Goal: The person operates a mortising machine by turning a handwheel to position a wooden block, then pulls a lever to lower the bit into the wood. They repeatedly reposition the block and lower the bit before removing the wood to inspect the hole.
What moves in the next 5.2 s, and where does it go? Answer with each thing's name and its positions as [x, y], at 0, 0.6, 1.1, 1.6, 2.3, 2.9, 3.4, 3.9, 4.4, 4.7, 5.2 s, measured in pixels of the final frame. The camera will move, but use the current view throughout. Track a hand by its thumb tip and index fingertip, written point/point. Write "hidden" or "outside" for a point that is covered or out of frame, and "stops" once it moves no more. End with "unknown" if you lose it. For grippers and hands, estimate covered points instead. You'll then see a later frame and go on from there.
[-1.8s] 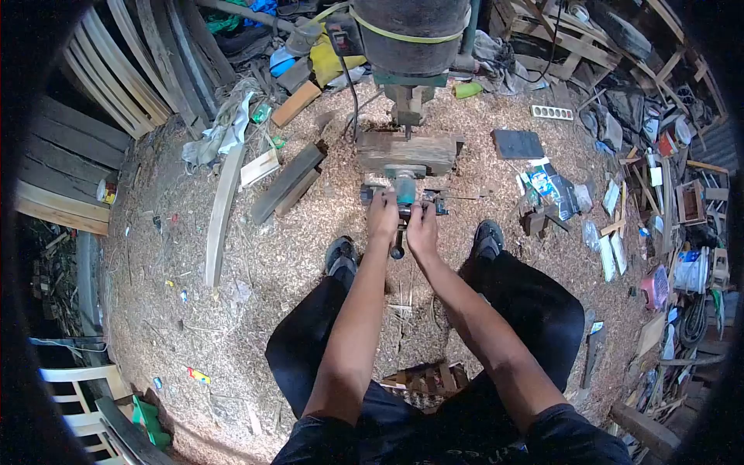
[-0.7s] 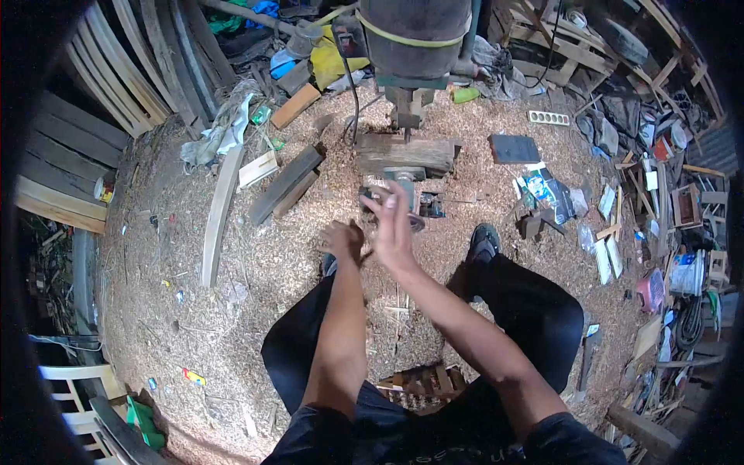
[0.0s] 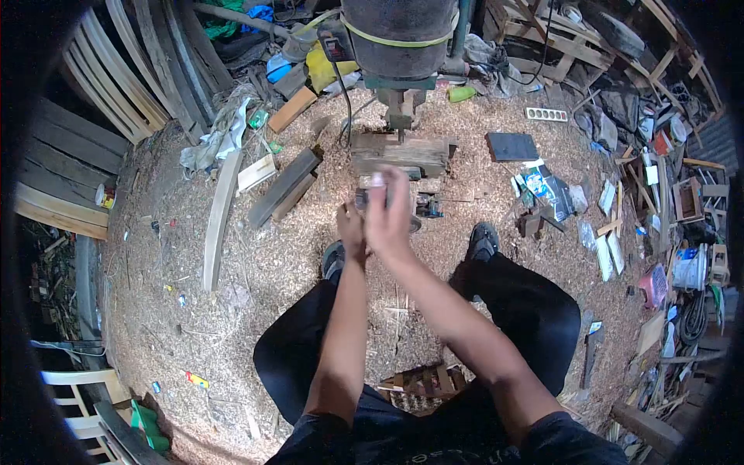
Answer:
left hand: [351, 200]/[353, 203] [355, 189]/[351, 191] [343, 231]/[329, 235] [350, 228]/[338, 230] [357, 208]/[352, 210] [354, 213]/[352, 211] [358, 206]/[364, 208] [362, 194]/[365, 190] [376, 177]/[376, 177] [356, 194]/[361, 195] [359, 194]/[363, 193]
right hand: [377, 180]/[386, 168] [418, 176]/[422, 175] [372, 142]/[353, 141] [405, 166]/[378, 177] [383, 172]/[384, 193] [361, 186]/[362, 187] [393, 191]/[383, 203] [404, 189]/[398, 196] [423, 200]/[411, 208] [399, 196]/[409, 188] [388, 189]/[399, 179]

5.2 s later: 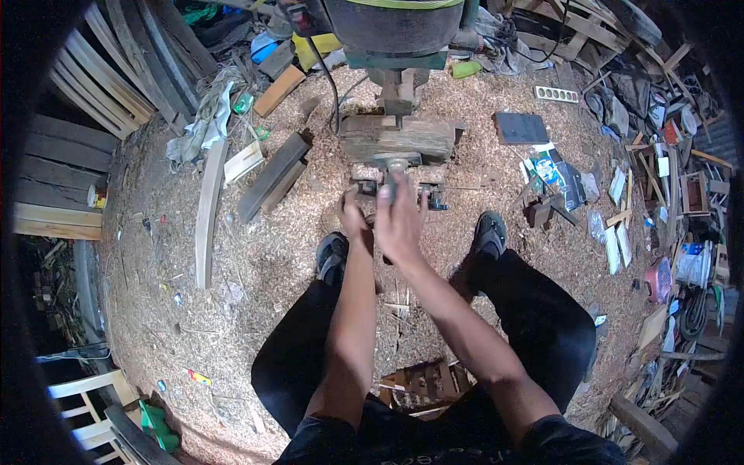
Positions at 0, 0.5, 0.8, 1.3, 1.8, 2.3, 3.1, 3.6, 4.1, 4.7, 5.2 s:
round metal handwheel: [386, 216] [393, 220] [387, 221] [384, 221] [400, 221] [387, 220] [386, 219] [398, 221] [390, 222] [389, 221] [402, 225]
left hand: [352, 187]/[357, 185] [367, 180]/[370, 177] [351, 192]/[358, 188] [354, 184]/[363, 178] [378, 175]/[377, 172] [358, 186]/[366, 182] [359, 187]/[366, 181] [381, 173]/[379, 171] [371, 178]/[375, 177] [361, 182]/[370, 182] [383, 196]/[381, 194]
right hand: [384, 190]/[397, 173] [418, 180]/[417, 178] [383, 181]/[389, 170] [390, 183]/[407, 172] [413, 187]/[420, 172] [371, 188]/[397, 164] [361, 190]/[394, 162] [413, 185]/[416, 175] [385, 191]/[404, 172] [394, 186]/[405, 174] [432, 214]/[439, 212]

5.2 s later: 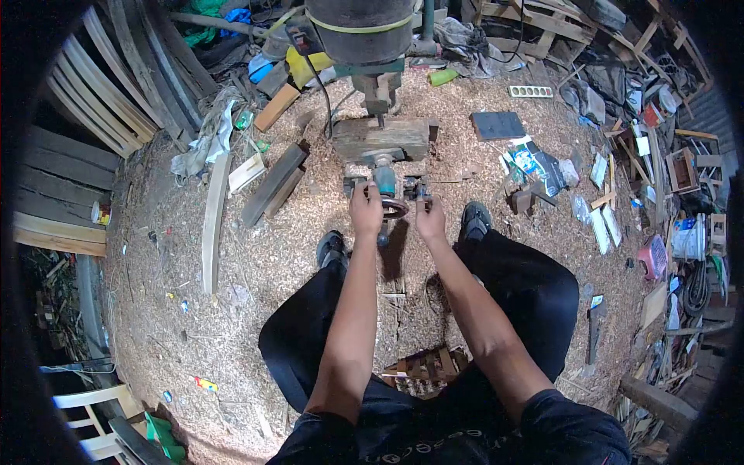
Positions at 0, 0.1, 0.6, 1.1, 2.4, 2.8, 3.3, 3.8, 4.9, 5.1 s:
right hand: [416, 200]/[423, 200] [414, 200]/[430, 194] [427, 196]/[417, 202] [431, 190]/[427, 198] [418, 193]/[419, 198] [428, 200]/[414, 210] [432, 195]/[427, 206] [434, 195]/[428, 205] [423, 197]/[431, 199] [426, 190]/[433, 199]

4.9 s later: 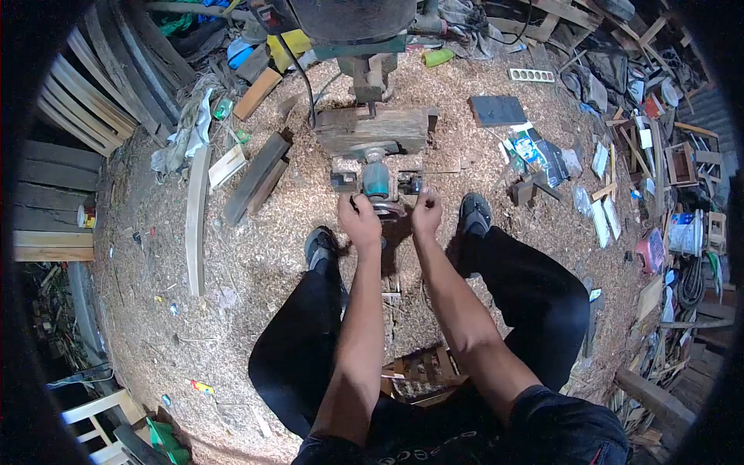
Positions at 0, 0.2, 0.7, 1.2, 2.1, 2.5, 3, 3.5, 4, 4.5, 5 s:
left hand: [356, 195]/[358, 196] [357, 196]/[357, 194] [356, 195]/[356, 194] [355, 195]/[356, 195] [354, 195]/[356, 197] [353, 195]/[357, 197] [354, 195]/[355, 193] [355, 196]/[357, 199] [354, 196]/[356, 197] [355, 194]/[355, 195] [359, 214]/[352, 205]
right hand: [418, 191]/[427, 192] [423, 183]/[430, 192] [419, 187]/[429, 186] [421, 184]/[427, 190] [413, 185]/[421, 189] [408, 186]/[423, 187] [411, 185]/[415, 196] [424, 186]/[413, 194] [423, 181]/[412, 193] [428, 184]/[417, 197] [424, 195]/[420, 200]

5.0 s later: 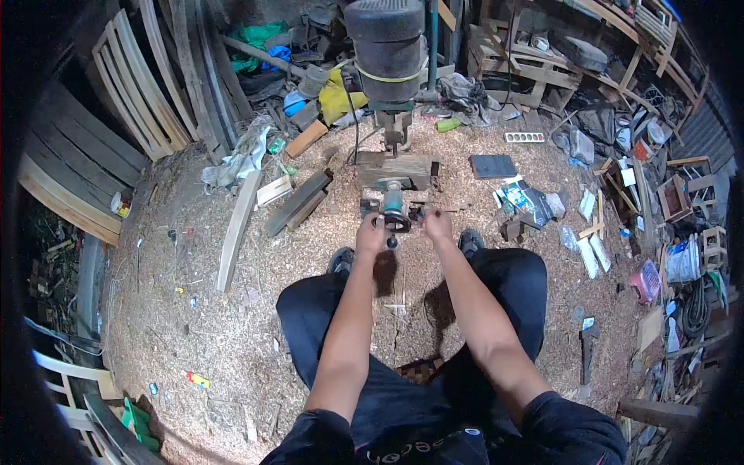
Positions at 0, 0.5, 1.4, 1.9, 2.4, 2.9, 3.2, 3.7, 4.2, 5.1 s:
left hand: [380, 217]/[375, 214] [372, 214]/[368, 210] [372, 206]/[376, 213] [389, 195]/[388, 196] [387, 195]/[388, 197] [387, 194]/[388, 197] [375, 211]/[372, 210] [384, 239]/[369, 213] [383, 242]/[377, 243] [384, 228]/[381, 221]
right hand: [425, 207]/[423, 212] [414, 222]/[419, 223] [417, 205]/[418, 208] [429, 216]/[425, 221] [432, 216]/[416, 220] [429, 214]/[422, 222] [426, 224]/[431, 228] [420, 230]/[427, 228] [420, 235]/[425, 234] [416, 209]/[418, 205]

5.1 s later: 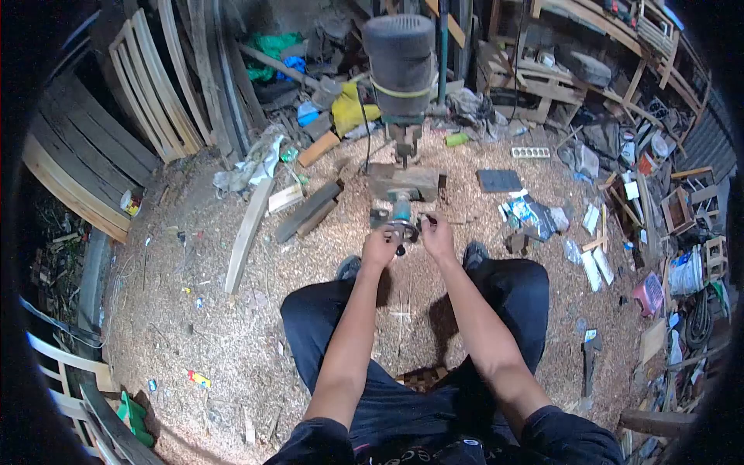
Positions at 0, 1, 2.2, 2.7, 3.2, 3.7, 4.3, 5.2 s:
long teal lever with black grip: [443, 52] [443, 52] [444, 22] [441, 46] [450, 54] [450, 59] [448, 56] [453, 71]
left hand: [393, 236]/[390, 229] [358, 102]/[348, 92] outside [405, 1]/outside [404, 6]/[397, 9] [416, 11]/[411, 12] [410, 25]/[408, 22] [408, 31]/[410, 26]
right hand: [424, 218]/[426, 215] [413, 112]/[418, 102] outside outside outside outside outside/[442, 1] [460, 11]/[445, 22]

